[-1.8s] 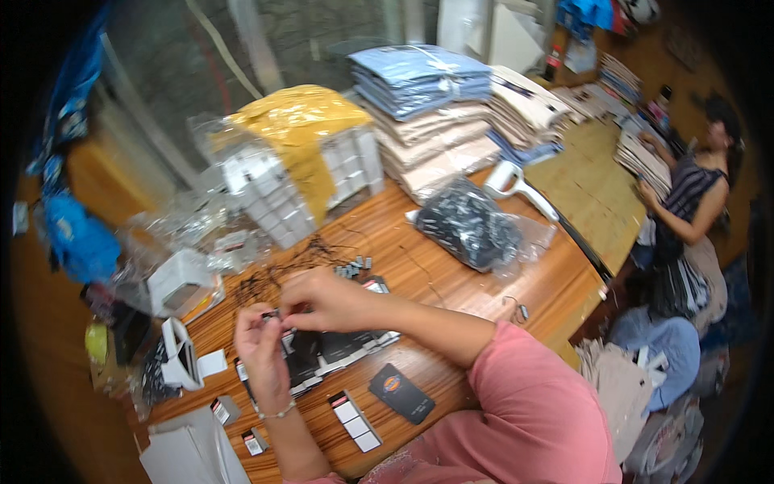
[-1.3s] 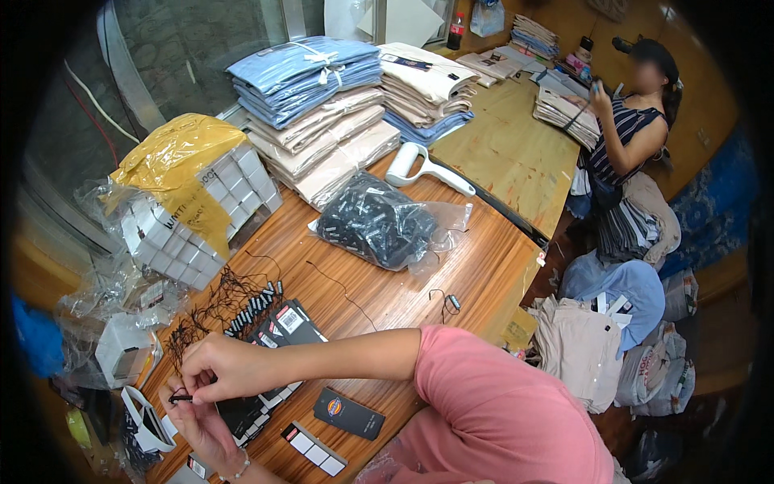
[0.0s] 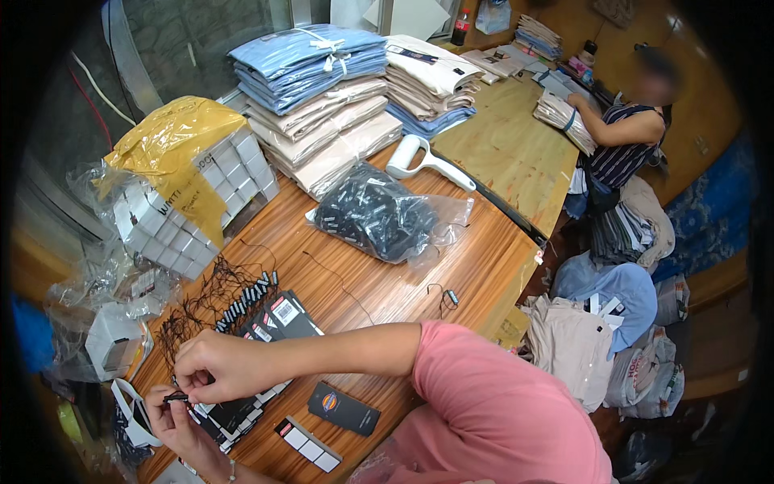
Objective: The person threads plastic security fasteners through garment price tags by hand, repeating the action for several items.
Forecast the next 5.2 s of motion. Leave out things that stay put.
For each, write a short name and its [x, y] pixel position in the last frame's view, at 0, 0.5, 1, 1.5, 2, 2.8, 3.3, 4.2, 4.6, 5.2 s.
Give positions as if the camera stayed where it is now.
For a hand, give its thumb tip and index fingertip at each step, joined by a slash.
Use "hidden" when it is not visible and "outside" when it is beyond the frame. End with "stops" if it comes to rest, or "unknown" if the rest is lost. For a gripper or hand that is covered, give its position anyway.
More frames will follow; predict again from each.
black plastic seal fastener with string: [177, 397] [177, 397] [183, 409] [184, 423] [197, 374] [197, 360] [195, 368] [195, 367] [198, 369] [196, 374]
small dark garment tag: hidden hidden hidden [228, 430] [220, 410] [223, 400] [214, 397] [215, 393] [219, 398] [221, 402]
left hand: [173, 400]/[172, 399] [172, 400]/[169, 393] [180, 407]/[175, 402] [187, 419]/[182, 407] [189, 376]/[184, 364] [185, 364]/[187, 357] [181, 368]/[184, 361] [180, 367]/[187, 361] [183, 371]/[187, 365] [180, 374]/[187, 372]
right hand: [199, 401]/[200, 391] [200, 401]/[202, 392] [207, 410]/[208, 401] [206, 418]/[202, 413] [209, 377]/[206, 368] [210, 363]/[210, 356] [209, 372]/[205, 364] [208, 368]/[208, 363] [210, 371]/[211, 365] [209, 374]/[210, 369]

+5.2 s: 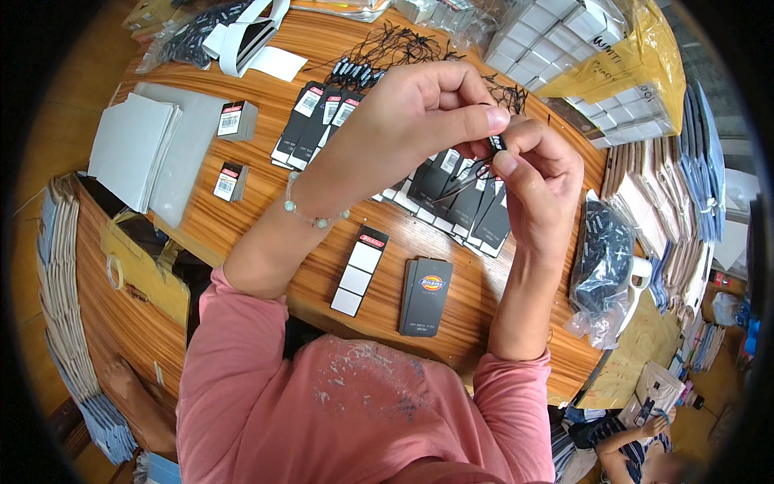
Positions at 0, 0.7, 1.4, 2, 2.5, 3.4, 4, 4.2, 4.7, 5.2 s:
black plastic seal fastener with string: [496, 143] [502, 140] [489, 134] [484, 126] [484, 141] [486, 126] [487, 137] [544, 121] [547, 133] [493, 103]
small dark garment tag: [457, 189] [457, 180] [452, 166] [446, 153] [461, 174] [439, 171] [467, 161] [482, 169] [485, 181] hidden
left hand: [502, 120]/[496, 126] [501, 121]/[497, 123] [490, 119]/[486, 113] [495, 106]/[484, 106] [500, 120]/[490, 125] [494, 102]/[497, 106] [503, 118]/[503, 114] [507, 121]/[505, 111] [499, 132]/[518, 118] [447, 95]/[454, 81]
right hand: [495, 161]/[506, 164] [526, 141]/[519, 143] [498, 139]/[502, 138] [483, 139]/[491, 140] [477, 158]/[489, 156] [480, 141]/[489, 145] [507, 129]/[505, 102] [548, 133]/[549, 98] [547, 146]/[566, 121] [512, 132]/[530, 128]

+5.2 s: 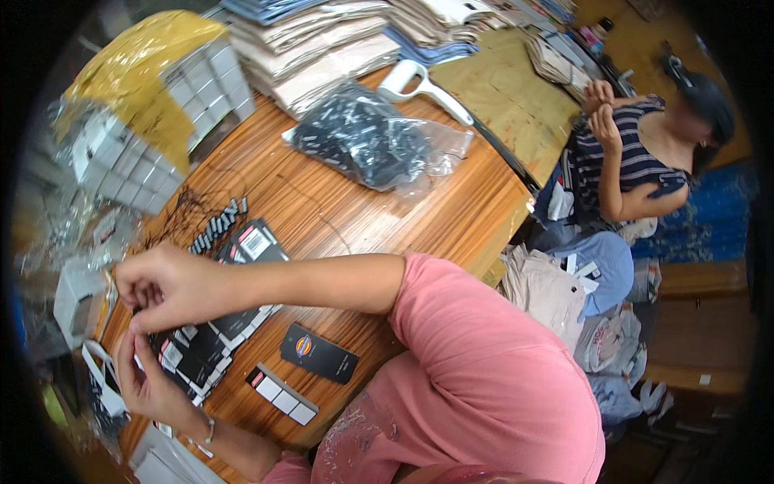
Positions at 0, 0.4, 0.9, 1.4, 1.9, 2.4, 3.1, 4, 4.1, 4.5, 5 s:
black plastic seal fastener with string: [137, 315] [139, 307] [140, 310] [141, 316] [137, 345] [149, 323] [152, 324] [145, 316] stops
small dark garment tag: hidden hidden hidden [174, 341] [178, 352] [180, 365] [184, 372] [169, 365] [164, 359] [178, 373] [190, 371]
left hand: [138, 334]/[132, 323] [141, 331]/[134, 323] [139, 336]/[131, 330] [139, 346]/[135, 344] [139, 349]/[136, 348] [142, 352]/[132, 350] [160, 344]/[143, 353] [151, 343]/[139, 340] [154, 340]/[139, 337] [149, 343]/[134, 341] [153, 340]/[142, 342]
right hand: [142, 330]/[142, 305] [145, 328]/[142, 310] [144, 331]/[143, 313] [147, 341]/[145, 322] [143, 338]/[141, 330] [157, 309]/[149, 298] [161, 317]/[146, 303] [154, 314]/[140, 300] [154, 313]/[139, 297] [155, 314]/[142, 299] [155, 321]/[147, 310]

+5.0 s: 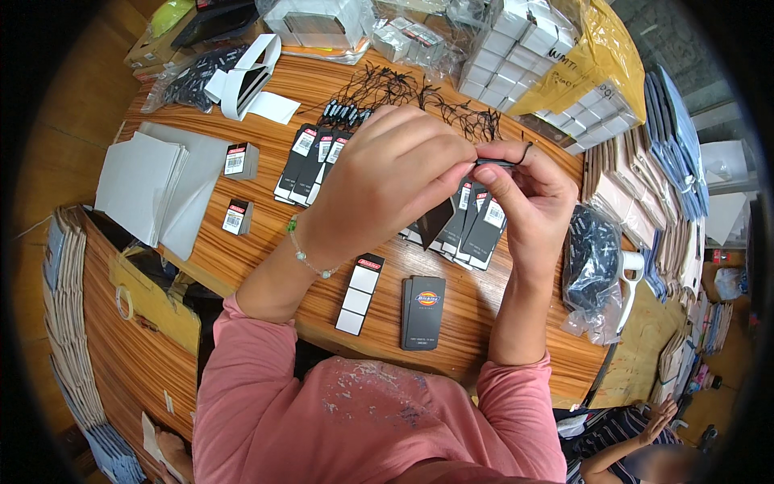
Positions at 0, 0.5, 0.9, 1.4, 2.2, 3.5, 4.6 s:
black plastic seal fastener with string: [493, 163] [496, 173] [489, 171] [500, 167] [494, 173] [530, 144] [496, 175]
small dark garment tag: [434, 221] [436, 216] [437, 211] [439, 205] hidden [453, 192] [473, 151]
left hand: [459, 167]/[462, 156] [469, 183]/[463, 172] [472, 185]/[464, 172] [488, 182]/[477, 169] [482, 182]/[473, 175] [479, 209]/[489, 148] [436, 147]/[441, 141]
right hand: [479, 166]/[481, 150] [491, 173]/[484, 156] [494, 169]/[488, 157] [506, 164]/[501, 152] [500, 169]/[504, 157] [541, 147]/[540, 135] [468, 172]/[475, 152]

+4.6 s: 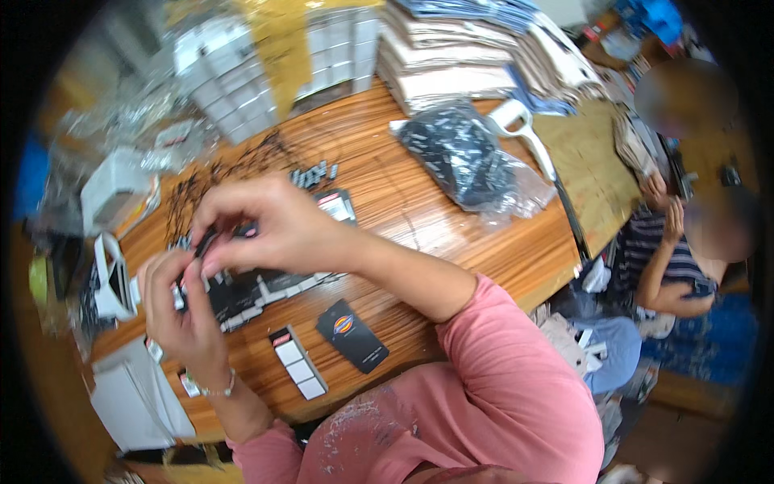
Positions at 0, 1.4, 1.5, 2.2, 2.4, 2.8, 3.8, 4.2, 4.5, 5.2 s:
black plastic seal fastener with string: [246, 230] [188, 276] [189, 276] [183, 281] [185, 278] [185, 273] [190, 270] [207, 249] [222, 233] [219, 233]
small dark garment tag: [210, 240] hidden hidden hidden hidden hidden [265, 312] [253, 298] [243, 286] [217, 283]
left hand: [193, 263]/[190, 258] [179, 302]/[179, 287] [180, 302]/[178, 287] [170, 303]/[172, 286] [175, 307]/[178, 282] [172, 305]/[175, 275] [177, 298]/[176, 267] [208, 260]/[211, 246] [215, 251]/[221, 243] [225, 254]/[202, 251]
right hand: [211, 268]/[208, 243] [201, 313]/[209, 275] [201, 313]/[209, 275] [198, 321]/[206, 287] [192, 318]/[205, 286] [189, 309]/[204, 282] [197, 313]/[204, 283] [208, 234]/[209, 224] [217, 207]/[224, 207] [222, 212]/[227, 210]

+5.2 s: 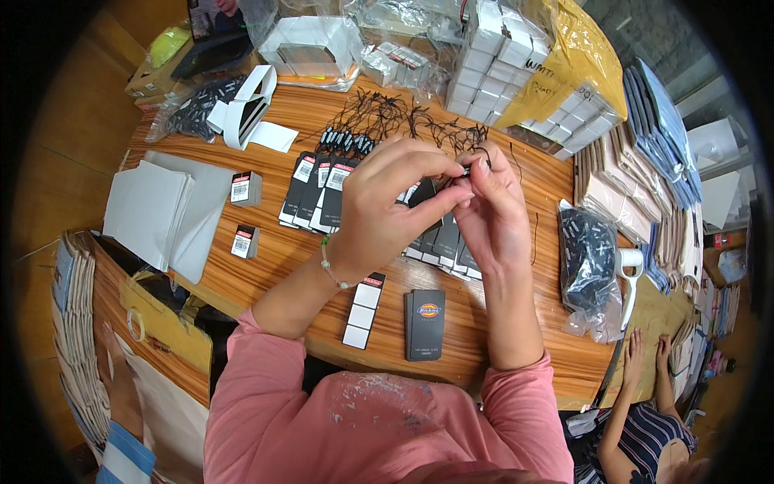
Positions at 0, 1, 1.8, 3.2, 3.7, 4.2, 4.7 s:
black plastic seal fastener with string: [469, 171] [470, 176] [467, 175] [472, 182] [469, 188] [477, 181] [477, 179]
small dark garment tag: [426, 200] [421, 224] hidden hidden [448, 235] [435, 223] [433, 223]
left hand: [459, 189]/[453, 170] [446, 184]/[444, 171] [432, 179]/[438, 167] [446, 186]/[446, 186] [450, 191]/[448, 198] [450, 182]/[456, 185] [449, 184]/[454, 176]
right hand: [484, 160]/[482, 162] [483, 169]/[478, 171] [469, 170]/[479, 178] [469, 180]/[487, 185] [467, 184]/[478, 184] [477, 174]/[493, 181] [474, 176]/[486, 179]

